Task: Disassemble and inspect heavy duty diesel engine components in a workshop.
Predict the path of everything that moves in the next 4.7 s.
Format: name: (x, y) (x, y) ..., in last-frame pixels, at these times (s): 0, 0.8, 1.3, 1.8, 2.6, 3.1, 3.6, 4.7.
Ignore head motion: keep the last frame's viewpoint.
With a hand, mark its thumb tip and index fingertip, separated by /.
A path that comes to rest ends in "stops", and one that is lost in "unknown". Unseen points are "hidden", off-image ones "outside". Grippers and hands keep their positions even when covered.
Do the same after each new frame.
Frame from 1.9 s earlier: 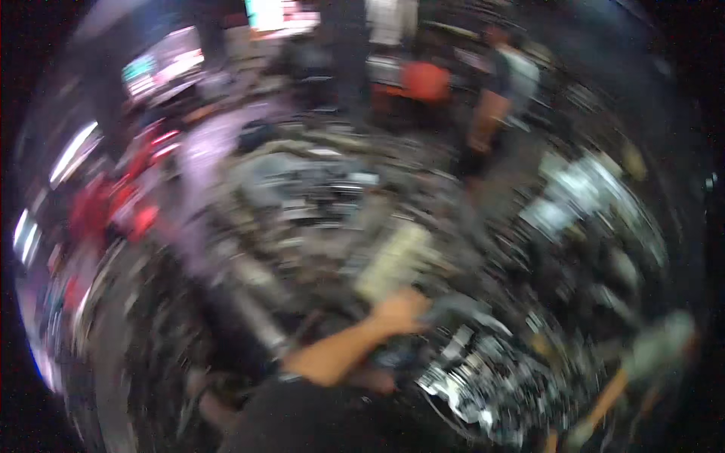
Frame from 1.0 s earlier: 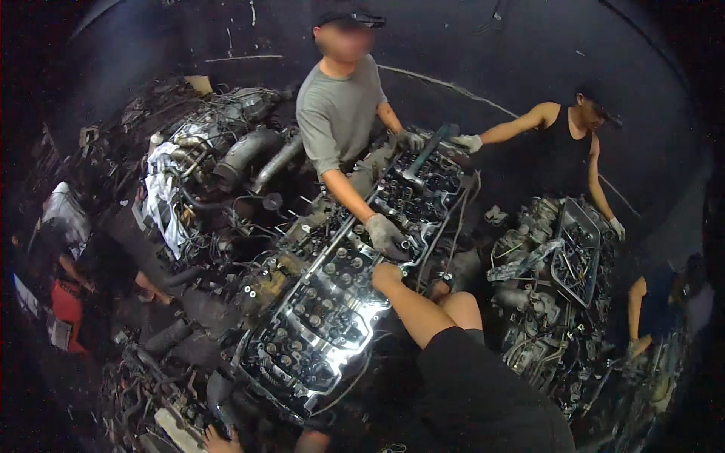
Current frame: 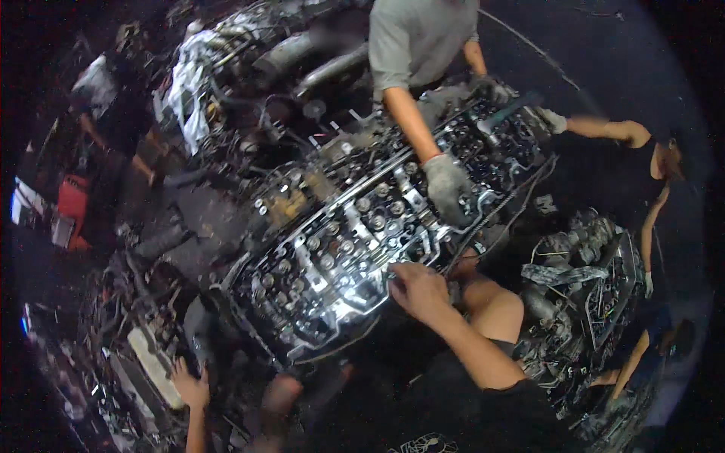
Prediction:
left hand: (201, 370)/(178, 361) (207, 364)/(186, 357) (208, 365)/(186, 357) (207, 363)/(186, 356) (198, 375)/(178, 365) (203, 363)/(184, 354) (199, 360)/(179, 350) (188, 353)/(172, 344)
right hand: (395, 284)/(397, 270) (383, 271)/(381, 267) (375, 282)/(370, 272) (363, 287)/(363, 283) (350, 292)/(351, 289) (344, 291)/(347, 288) (337, 289)/(340, 287) (327, 290)/(330, 286)

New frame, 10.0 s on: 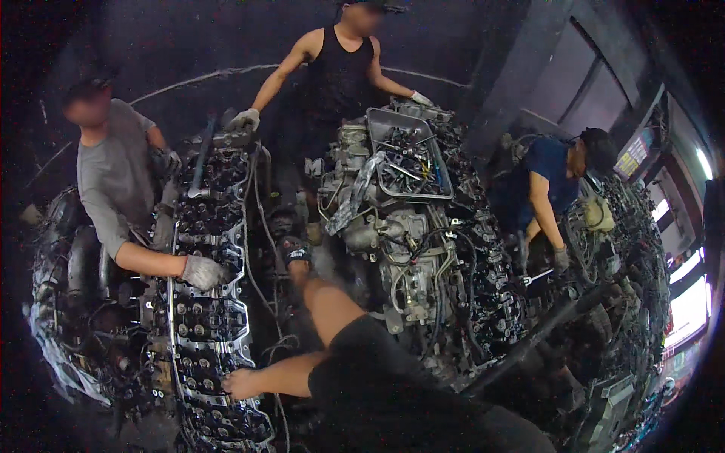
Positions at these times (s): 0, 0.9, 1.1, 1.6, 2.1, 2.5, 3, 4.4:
right hand: (239, 398)/(236, 392) (240, 399)/(238, 394) (242, 392)/(240, 386) (233, 397)/(231, 391) (243, 389)/(243, 385) (252, 385)/(249, 383) (251, 383)/(244, 383) (264, 386)/(247, 376)

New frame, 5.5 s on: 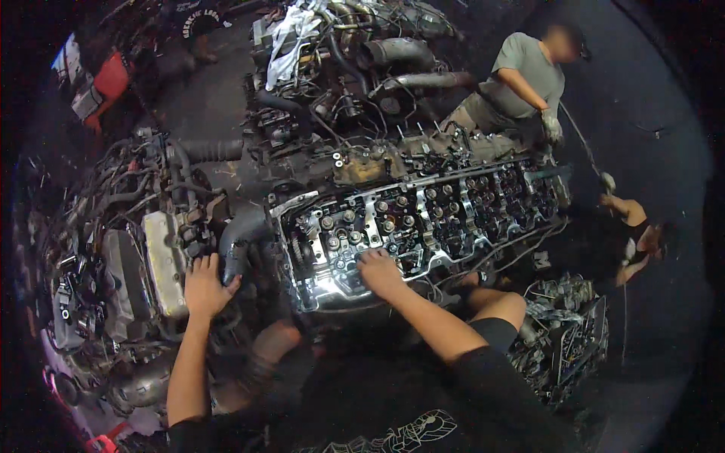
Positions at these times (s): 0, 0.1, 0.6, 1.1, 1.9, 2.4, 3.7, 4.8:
left hand: (235, 279)/(212, 257) (237, 278)/(213, 256) (237, 279)/(214, 257) (231, 280)/(208, 256) (235, 275)/(209, 252) (230, 277)/(206, 250) (229, 277)/(208, 252) (232, 272)/(212, 242)
right hand: (367, 273)/(365, 266) (367, 268)/(365, 263) (361, 271)/(359, 269) (336, 274)/(336, 271) (332, 275)/(337, 271) (329, 273)/(332, 270) (328, 273)/(329, 269) (323, 267)/(330, 264)

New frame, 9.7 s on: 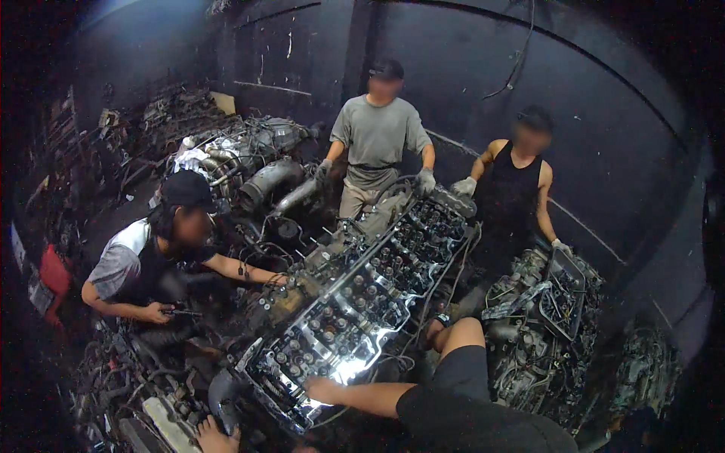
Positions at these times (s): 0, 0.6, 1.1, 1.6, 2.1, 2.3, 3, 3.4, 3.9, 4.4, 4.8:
left hand: (235, 429)/(207, 416) (236, 427)/(207, 413) (235, 429)/(206, 415) (235, 430)/(209, 417) (233, 430)/(208, 418) (236, 427)/(209, 413) (246, 421)/(221, 410) stops
right hand: (309, 396)/(311, 393) (309, 393)/(307, 390) (305, 394)/(305, 390) (309, 394)/(306, 390) (311, 397)/(305, 391) (316, 394)/(313, 389) (326, 379)/(322, 375) (328, 371)/(325, 368) (330, 371)/(329, 368) (333, 373)/(329, 370) (334, 376)/(326, 370)

